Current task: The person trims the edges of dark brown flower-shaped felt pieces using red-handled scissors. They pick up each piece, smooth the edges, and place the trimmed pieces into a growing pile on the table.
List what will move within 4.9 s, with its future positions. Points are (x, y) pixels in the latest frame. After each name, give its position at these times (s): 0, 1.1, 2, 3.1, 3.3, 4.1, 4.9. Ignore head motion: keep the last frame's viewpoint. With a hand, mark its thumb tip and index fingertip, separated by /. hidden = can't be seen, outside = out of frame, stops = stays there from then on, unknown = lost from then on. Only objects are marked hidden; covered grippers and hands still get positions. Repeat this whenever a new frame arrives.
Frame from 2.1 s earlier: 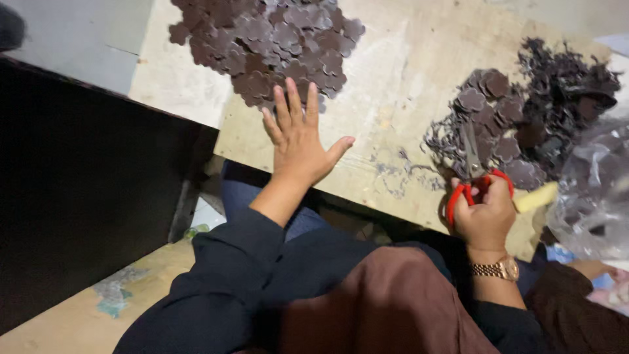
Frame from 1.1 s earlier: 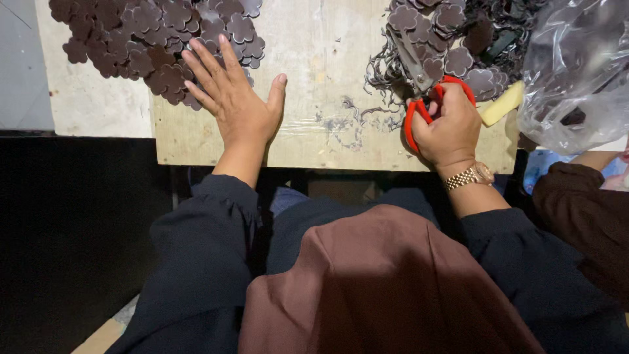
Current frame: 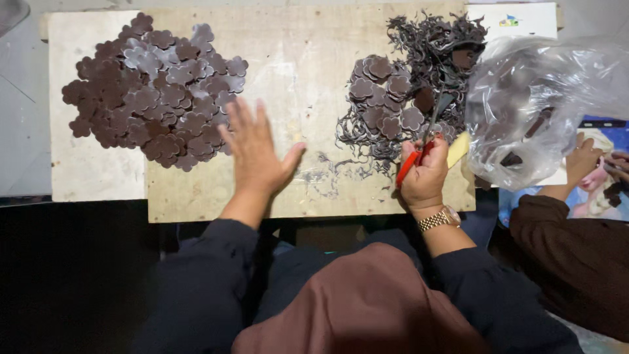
red-handled scissors: (425, 141) (410, 142) (403, 141) (402, 141) (402, 140) (404, 146) (388, 174)
dark brown felt flower piece: hidden hidden (339, 109) (336, 108) (331, 117) (329, 109) (372, 118)
left hand: (304, 144)/(253, 99) (364, 126)/(346, 96) (331, 107)/(324, 91) (326, 115)/(317, 89) (326, 118)/(331, 108) (329, 105)/(328, 98) (364, 129)/(360, 130)
right hand: (404, 144)/(419, 138) (392, 147)/(410, 143) (387, 151)/(405, 144) (386, 153)/(403, 143) (388, 152)/(405, 144) (388, 156)/(405, 143) (382, 192)/(361, 177)

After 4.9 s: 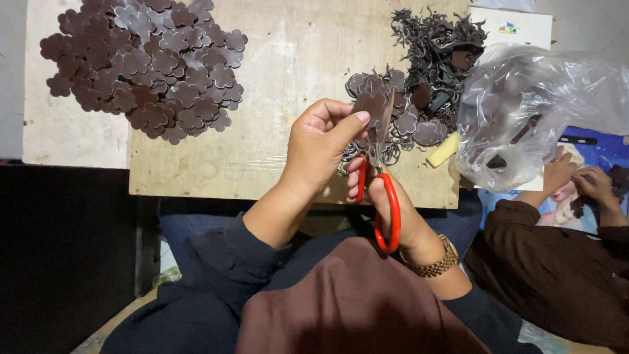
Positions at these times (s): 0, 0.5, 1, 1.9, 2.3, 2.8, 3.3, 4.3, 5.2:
dark brown felt flower piece: (369, 108) (369, 105) (369, 104) (361, 110) (364, 112) (365, 124) (368, 131) (376, 132) (358, 126)
left hand: (360, 118)/(355, 119) (363, 115)/(355, 116) (361, 113)/(356, 117) (359, 114)/(355, 109) (362, 116)/(356, 114) (363, 128)/(358, 115) (361, 132)/(358, 130) (370, 132)/(356, 137) (353, 121)/(349, 123)
right hand: (372, 182)/(352, 167) (376, 172)/(351, 171) (375, 167)/(349, 178) (366, 177)/(346, 180) (371, 173)/(351, 181) (377, 177)/(346, 179) (389, 185)/(344, 173) (380, 174)/(356, 184) (374, 178)/(355, 191)

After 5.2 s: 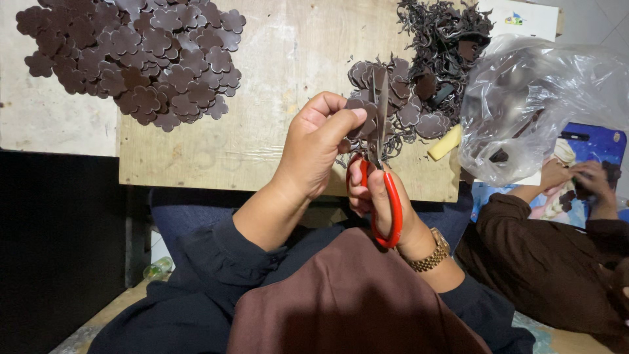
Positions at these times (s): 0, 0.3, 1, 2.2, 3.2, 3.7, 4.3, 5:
dark brown felt flower piece: (362, 116) (355, 112) (341, 105) (344, 107) (350, 110) (350, 112) (355, 115) (361, 123)
left hand: (357, 111)/(352, 113) (352, 109)/(348, 110) (349, 104)/(337, 105) (350, 111)/(345, 102) (350, 115)/(343, 107) (351, 114)/(344, 105) (355, 118)/(348, 111) (360, 128)/(356, 123)

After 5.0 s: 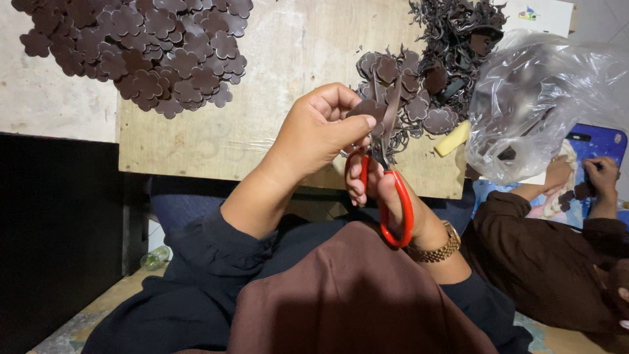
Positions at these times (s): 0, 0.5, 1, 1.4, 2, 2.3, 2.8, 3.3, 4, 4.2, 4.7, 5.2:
left hand: (367, 121)/(363, 115) (371, 119)/(369, 117) (372, 120)/(370, 118) (374, 120)/(368, 121) (371, 114)/(369, 115) (372, 114)/(368, 117) (369, 109)/(368, 109) (368, 107)/(368, 107) (365, 113)/(365, 111) stops
right hand: (390, 176)/(352, 178) (400, 178)/(350, 175) (395, 167)/(362, 177) (388, 167)/(363, 175) (388, 167)/(359, 175) (384, 166)/(362, 176) (385, 164)/(362, 176) (380, 164)/(357, 177) (380, 173)/(356, 177) (379, 176)/(356, 181) (381, 176)/(358, 184) (385, 178)/(357, 186)

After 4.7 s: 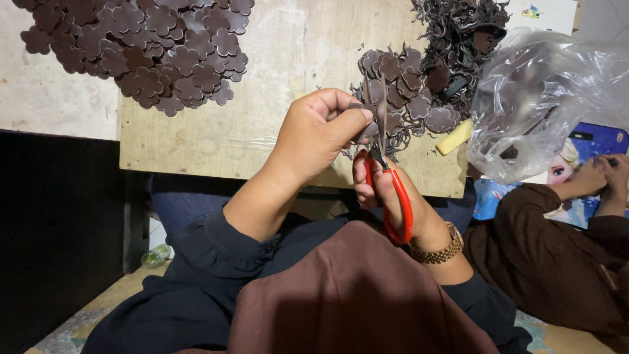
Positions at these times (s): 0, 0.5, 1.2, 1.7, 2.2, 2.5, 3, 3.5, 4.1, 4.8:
dark brown felt flower piece: (362, 120) (362, 120) (360, 120) (359, 118) (347, 111) (346, 103) (346, 101) (347, 109) stops
left hand: (365, 113)/(365, 114) (365, 113)/(365, 115) (363, 113)/(363, 115) (363, 112)/(363, 112) (358, 111)/(359, 109) (356, 109)/(353, 104) (354, 112)/(349, 95) (356, 120)/(344, 99) (352, 115)/(338, 94) (351, 113)/(344, 98)

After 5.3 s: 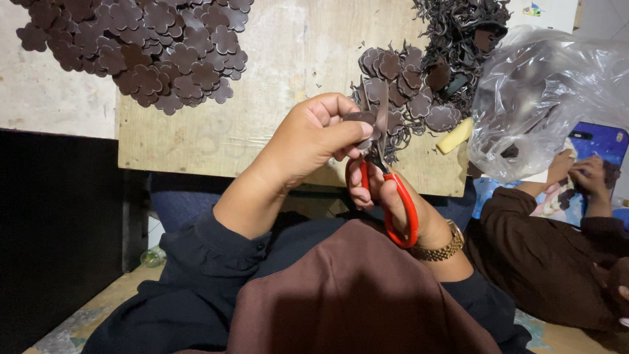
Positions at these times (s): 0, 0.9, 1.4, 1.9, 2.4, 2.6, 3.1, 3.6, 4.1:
red-handled scissors: (378, 159) (376, 155) (376, 146) (377, 124) (376, 113) (376, 111) (377, 119) (386, 130) (401, 58)
dark brown felt flower piece: (360, 125) (356, 113) (348, 98) (318, 104) (317, 91) (315, 93) (324, 58) (325, 44) (322, 17)
left hand: (366, 127)/(362, 126) (362, 117)/(359, 112) (353, 108)/(354, 100) (322, 105)/(318, 103) (319, 93)/(316, 89) (319, 93)/(315, 91) (327, 58)/(324, 57) (328, 45)/(329, 44) (332, 16)/(330, 12)
right hand: (390, 182)/(352, 187) (381, 173)/(362, 184) (360, 159)/(362, 159) (363, 133)/(387, 124) (361, 125)/(384, 117) (360, 125)/(385, 116) (362, 131)/(386, 122) (368, 139)/(391, 128) (378, 74)/(388, 59)

